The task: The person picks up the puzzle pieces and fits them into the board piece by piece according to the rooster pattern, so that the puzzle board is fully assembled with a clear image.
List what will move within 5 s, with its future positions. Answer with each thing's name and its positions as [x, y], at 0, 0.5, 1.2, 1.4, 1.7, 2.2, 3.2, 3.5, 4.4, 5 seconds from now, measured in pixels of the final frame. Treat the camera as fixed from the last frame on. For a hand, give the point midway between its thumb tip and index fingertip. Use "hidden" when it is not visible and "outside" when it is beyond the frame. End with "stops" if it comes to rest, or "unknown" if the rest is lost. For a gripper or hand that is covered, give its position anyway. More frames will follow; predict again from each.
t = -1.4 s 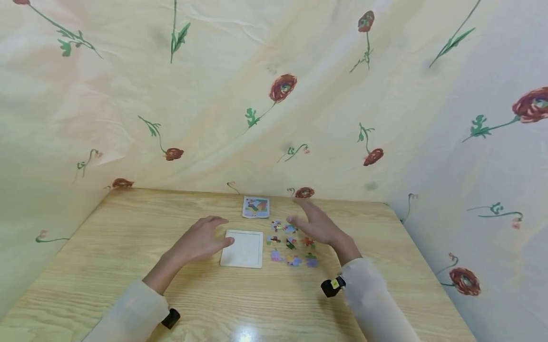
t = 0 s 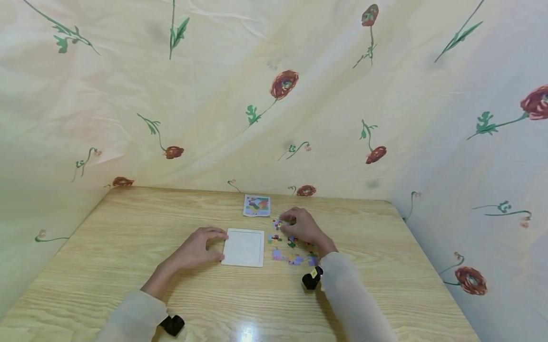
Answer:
purple and yellow corner puzzle piece: [277, 224] [277, 224] [264, 224] [259, 227] [251, 230] [238, 232] stops
right hand: [289, 224] [288, 224] [276, 225] [271, 226] [263, 228] [252, 232] [248, 234] [247, 234] [274, 226] [304, 227]

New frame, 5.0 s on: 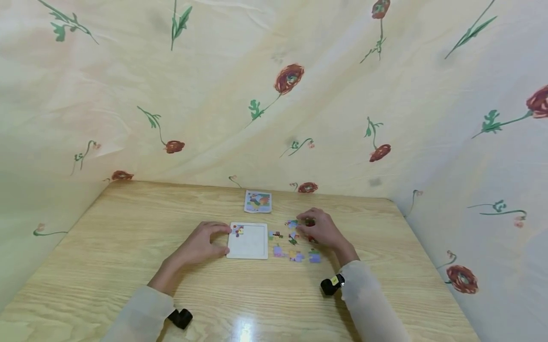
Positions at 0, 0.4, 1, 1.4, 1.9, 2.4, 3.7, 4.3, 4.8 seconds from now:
light blue puzzle piece: [292, 224] [293, 224] [293, 224] [292, 220] [279, 221] [266, 223] [251, 228] stops
right hand: [306, 224] [305, 225] [304, 225] [303, 222] [290, 223] [277, 225] [261, 230] stops

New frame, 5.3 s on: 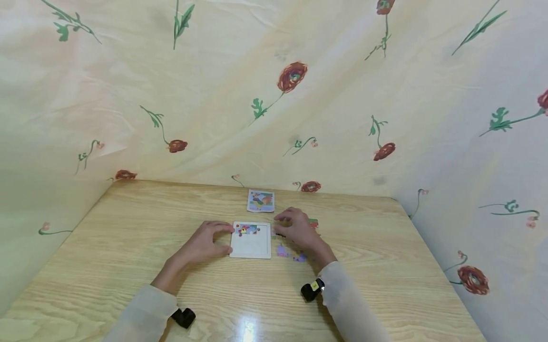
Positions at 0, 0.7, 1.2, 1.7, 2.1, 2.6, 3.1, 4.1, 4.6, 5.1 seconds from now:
green and red corner puzzle piece: [314, 222] [314, 222] [314, 223] [314, 223] [314, 223] [313, 224] [307, 222] [279, 223] [269, 226] [263, 230]
right hand: [282, 225] [321, 222] [326, 222] [326, 223] [326, 223] [326, 224] [320, 223] [289, 224] [280, 227] [274, 229]

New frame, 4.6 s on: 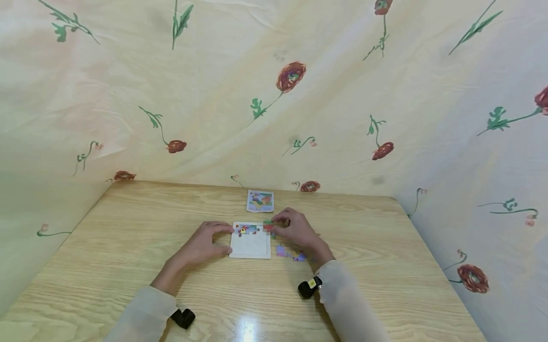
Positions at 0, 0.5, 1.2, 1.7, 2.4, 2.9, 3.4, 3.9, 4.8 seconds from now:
right hand: [279, 227] [274, 229] [273, 230] [269, 230] [269, 230] [270, 229] [283, 230] [288, 236] [288, 236]

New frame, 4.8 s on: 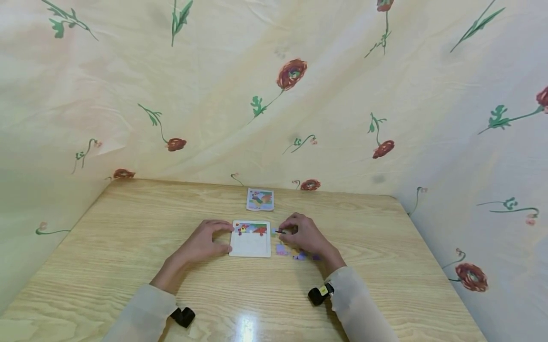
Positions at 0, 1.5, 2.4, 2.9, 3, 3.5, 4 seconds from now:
dark red and green edge puzzle piece: [278, 233] [253, 231] [241, 236] stops
right hand: [288, 235] [265, 231] [251, 237] stops

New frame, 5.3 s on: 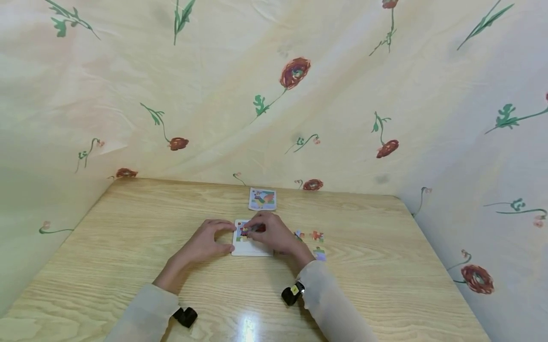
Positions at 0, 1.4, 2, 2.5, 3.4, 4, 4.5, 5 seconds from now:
dark green and lilac center puzzle piece: [299, 235] [298, 236] [298, 237] [297, 235] [274, 234] [257, 235] [252, 237] [251, 236]
right hand: [255, 233] [311, 238] [310, 240] [308, 238] [286, 236] [269, 238] [264, 238] [264, 238]

